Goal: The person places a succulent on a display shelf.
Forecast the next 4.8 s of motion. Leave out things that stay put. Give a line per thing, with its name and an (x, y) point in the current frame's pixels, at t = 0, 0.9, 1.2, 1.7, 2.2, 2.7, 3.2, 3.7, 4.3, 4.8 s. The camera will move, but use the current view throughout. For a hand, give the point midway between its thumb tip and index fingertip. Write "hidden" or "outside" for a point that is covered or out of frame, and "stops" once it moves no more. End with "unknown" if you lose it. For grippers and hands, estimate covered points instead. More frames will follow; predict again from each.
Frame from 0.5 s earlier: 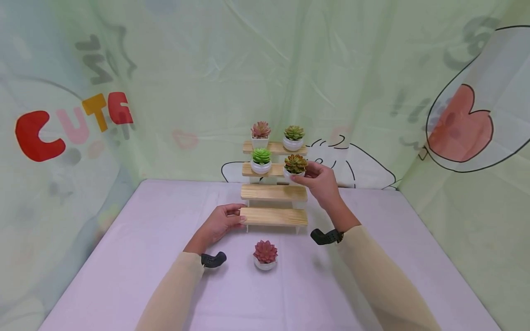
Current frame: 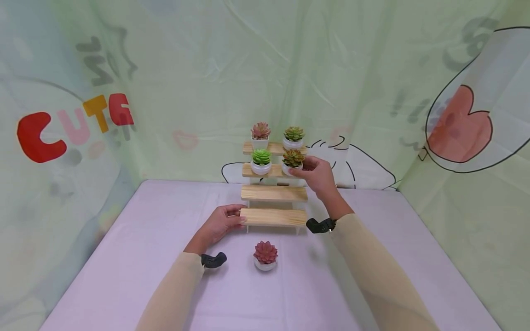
right hand: (305, 164) (311, 172) (307, 188) (288, 231) (275, 255) (275, 257) (276, 257) (275, 258) (275, 257) (277, 246)

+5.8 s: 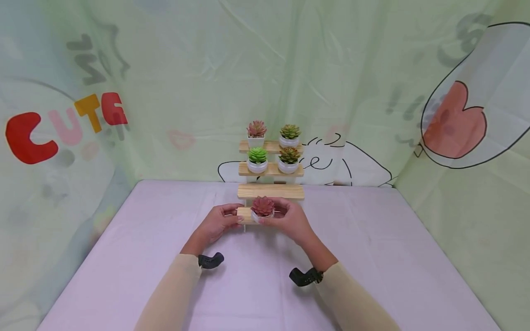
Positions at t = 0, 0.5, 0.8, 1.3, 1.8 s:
dark red succulent in round white pot: (263, 210) (259, 192) (258, 187) stops
right hand: (273, 208) (270, 192) (271, 187) stops

